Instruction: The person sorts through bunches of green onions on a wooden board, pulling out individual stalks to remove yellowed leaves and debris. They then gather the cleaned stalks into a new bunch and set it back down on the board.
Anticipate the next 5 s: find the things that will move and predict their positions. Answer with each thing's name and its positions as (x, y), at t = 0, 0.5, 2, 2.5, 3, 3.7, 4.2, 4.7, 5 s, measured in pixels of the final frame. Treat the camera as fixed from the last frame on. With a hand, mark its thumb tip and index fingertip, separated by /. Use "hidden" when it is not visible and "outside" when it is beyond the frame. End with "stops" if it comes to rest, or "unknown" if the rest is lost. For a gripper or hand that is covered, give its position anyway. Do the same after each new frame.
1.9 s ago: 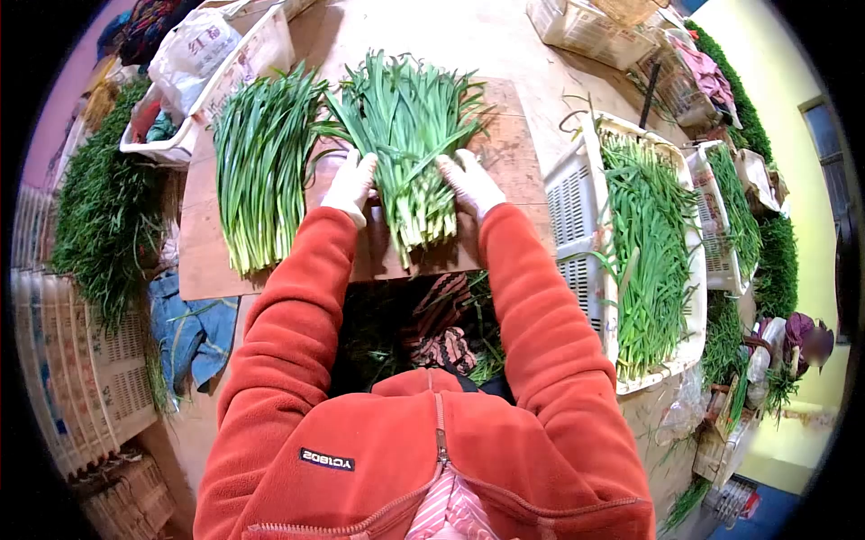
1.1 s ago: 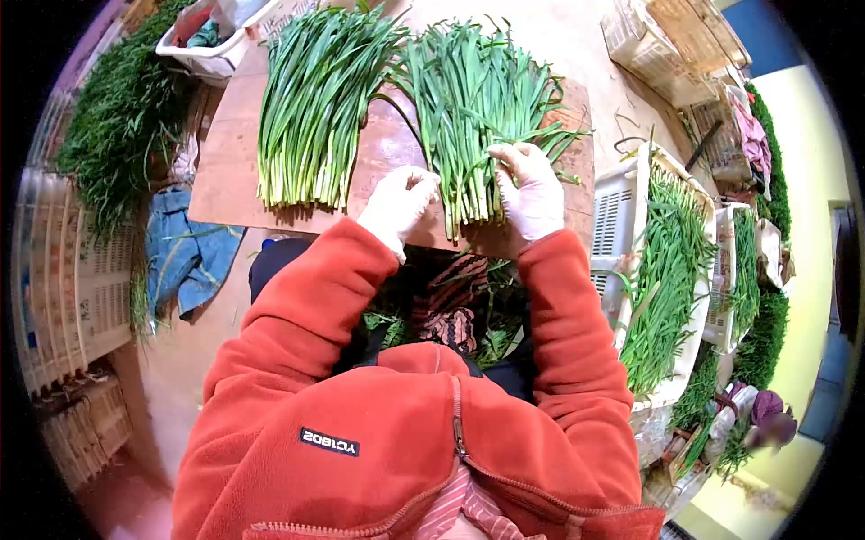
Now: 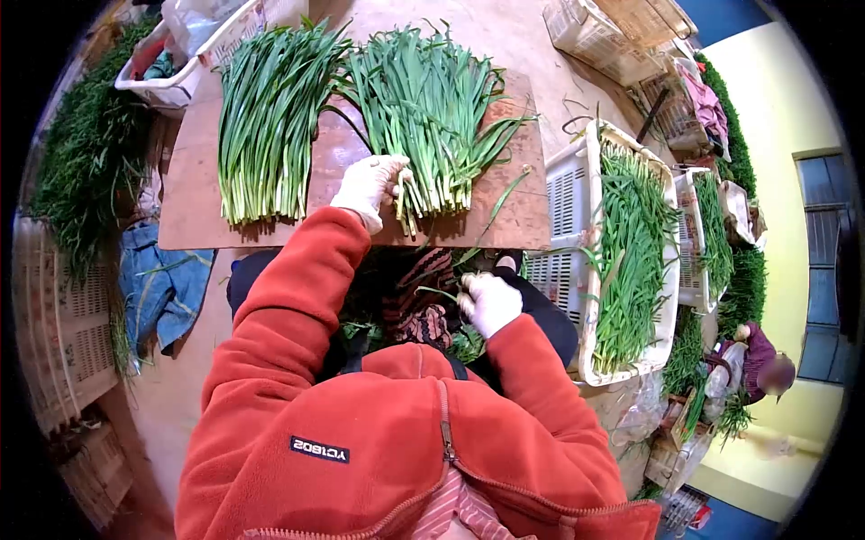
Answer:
small bunch of green onions: hidden hidden hidden hidden (376, 182) (367, 154) (330, 158) (378, 167) (378, 165)
left hand: (405, 158)/(405, 159) (420, 170)/(414, 173) (439, 195)/(433, 207) (389, 175)/(416, 190) (375, 184)/(412, 198) (376, 189)/(397, 188) (337, 201)/(365, 193) (394, 200)/(407, 203) (398, 209)/(410, 207)
right hand: (464, 298)/(469, 287) (458, 197)/(461, 181) (439, 231)/(439, 244) (675, 175)/(630, 189) (378, 272)/(385, 272) (417, 251)/(422, 257) (635, 350)/(611, 340) (400, 246)/(395, 254) (404, 253)/(396, 261)

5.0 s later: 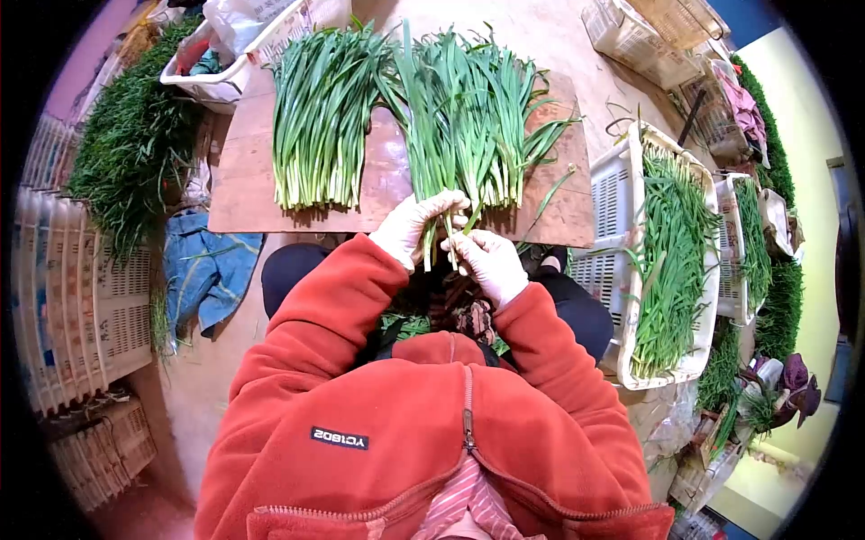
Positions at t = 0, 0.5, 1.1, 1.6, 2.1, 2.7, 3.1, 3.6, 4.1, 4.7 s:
small bunch of green onions: (431, 155) (385, 149) (422, 151) (438, 149) (428, 134) (428, 131) (430, 131) (455, 153) (446, 148) (429, 140)
left hand: (450, 197)/(462, 197) (372, 166)/(416, 166) (446, 181)/(448, 185) (455, 182)/(463, 188) (451, 163)/(461, 163) (459, 164)/(460, 167) (458, 167)/(466, 169) (484, 192)/(491, 193) (477, 184)/(484, 181) (462, 169)/(464, 162)
right hand: (455, 240)/(446, 248) (508, 240)/(500, 256) (460, 219)/(453, 235) (440, 242)/(440, 244) (507, 180)/(516, 187) (502, 183)/(512, 187) (542, 189)/(544, 192) (488, 237)/(492, 231) (526, 276)/(529, 252) (503, 281)/(507, 282)

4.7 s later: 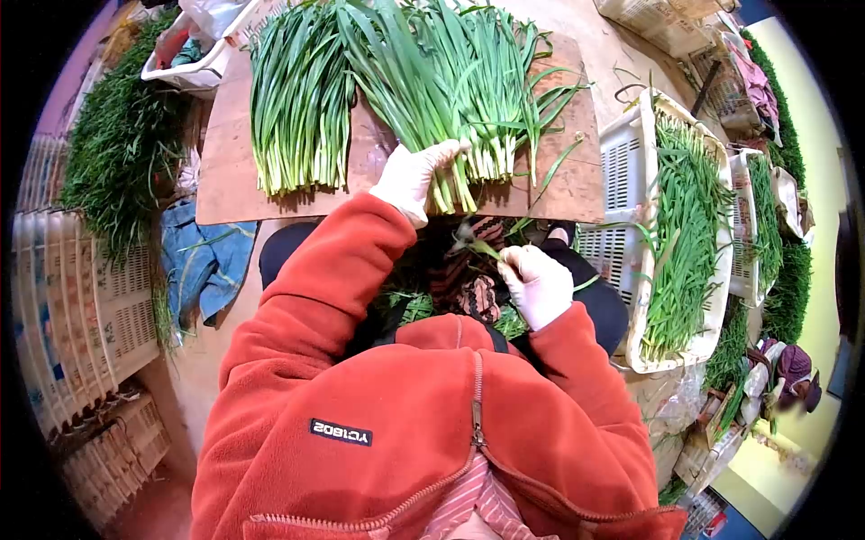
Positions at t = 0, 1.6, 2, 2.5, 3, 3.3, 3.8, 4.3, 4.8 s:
small bunch of green onions: (416, 111) (511, 134) (505, 75) (417, 81) (385, 139) (376, 144) (349, 129) (385, 92) (351, 104)
left hand: (454, 142)/(457, 133) (491, 222)/(500, 205) (478, 170)/(475, 107) (444, 122)/(455, 96) (368, 91)/(382, 94) (345, 89)/(357, 94) (324, 79)/(347, 95) (338, 78)/(419, 67) (382, 95)/(382, 100)
right hand: (504, 265)/(509, 266) (505, 116)/(482, 106) (445, 110)/(453, 82) (382, 124)/(376, 87) (501, 189)/(473, 173) (488, 245)/(470, 226) (512, 251)/(530, 209) (425, 198)/(433, 167) (409, 204)/(419, 153)

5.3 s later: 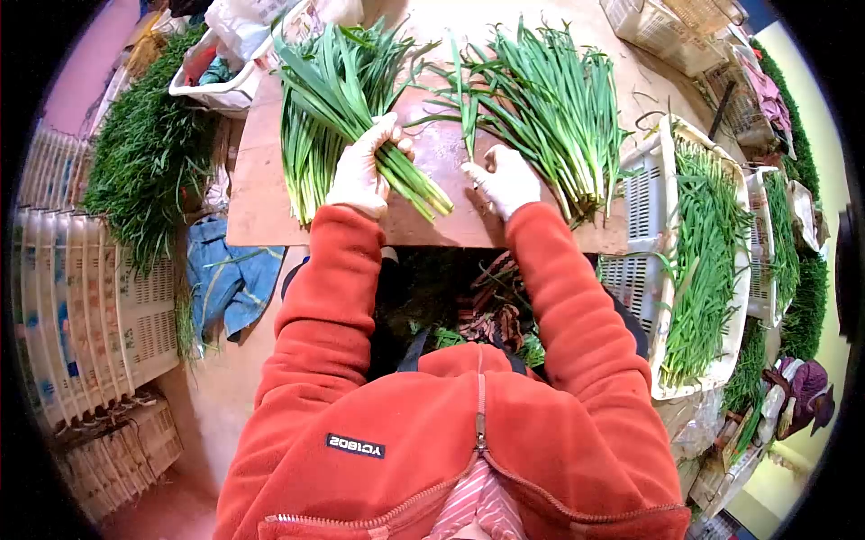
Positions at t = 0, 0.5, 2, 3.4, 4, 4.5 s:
small bunch of green onions: (365, 128) (402, 139) (433, 147) (458, 168) (467, 166) (412, 153)
single green onion stalk: (468, 115) (439, 153) hidden hidden hidden hidden
left hand: (387, 118)/(390, 120) (426, 141)/(437, 137) (462, 142)/(475, 133) (488, 176)/(498, 165) (482, 170)/(489, 179) (469, 187)/(460, 186)
right hand: (464, 171)/(485, 165) (474, 219)/(477, 206) (517, 225)/(504, 219) (500, 234)/(494, 228) (482, 243)/(475, 253) (463, 266)/(476, 251)

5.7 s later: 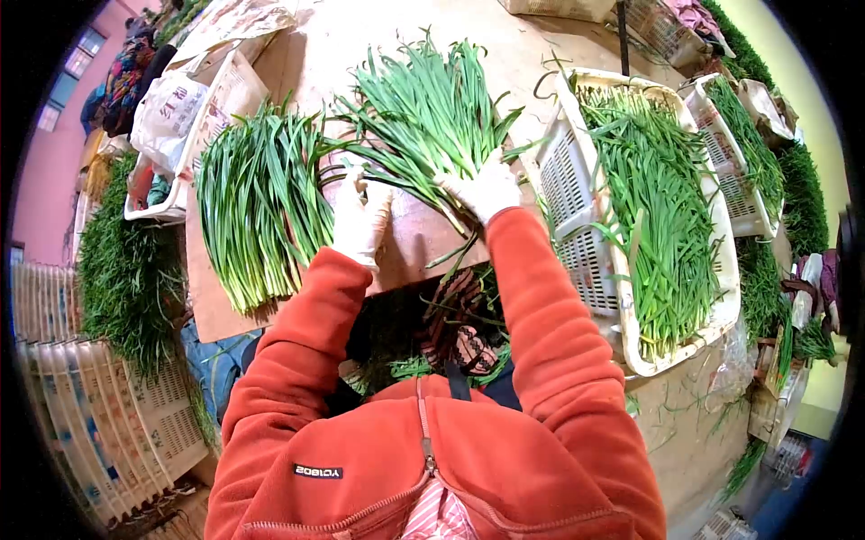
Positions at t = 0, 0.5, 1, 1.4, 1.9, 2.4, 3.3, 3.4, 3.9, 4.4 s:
large bunch of green onions: (435, 128) (425, 127) (422, 154) (410, 182) (400, 218) (402, 228) (434, 177) (436, 172) (427, 98) (437, 87)
left hand: (386, 190)/(362, 171) (414, 177)/(376, 170) (422, 217)/(399, 210) (419, 243)/(417, 244) (439, 275)/(449, 274) (426, 280)/(441, 278) (467, 268)/(453, 210) (468, 265)/(453, 205) (457, 173)/(431, 115) (443, 168)/(452, 117)
right hand: (443, 179)/(506, 150) (449, 200)/(479, 153) (450, 248)/(483, 193) (464, 275)/(490, 218) (458, 311)/(462, 286) (436, 306)/(463, 250) (430, 163)/(435, 159) (434, 159)/(438, 154) (420, 130)/(432, 98) (430, 154)/(435, 120)

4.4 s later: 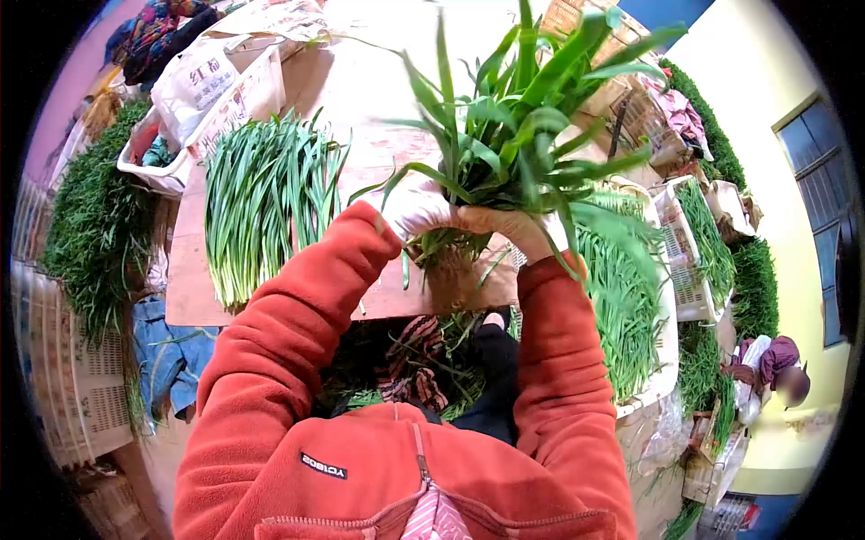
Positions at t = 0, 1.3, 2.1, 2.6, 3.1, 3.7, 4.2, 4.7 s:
large bunch of green onions: (489, 165) (334, 256) (310, 301) (341, 264) (341, 245) (346, 254) (353, 262) (337, 268)
left hand: (489, 228)/(498, 192) (284, 227)/(296, 209) (228, 253)/(245, 233) (264, 225)/(277, 209) (255, 221)/(270, 209) (253, 222)/(272, 205) (263, 229)/(281, 207) (253, 228)/(269, 212)
right hand: (463, 212)/(469, 186) (256, 383)/(219, 334) (411, 381)/(461, 340) (441, 318)/(450, 284) (557, 312)/(554, 303) (505, 301)/(494, 297) (456, 307)/(465, 303) (534, 294)/(538, 287)

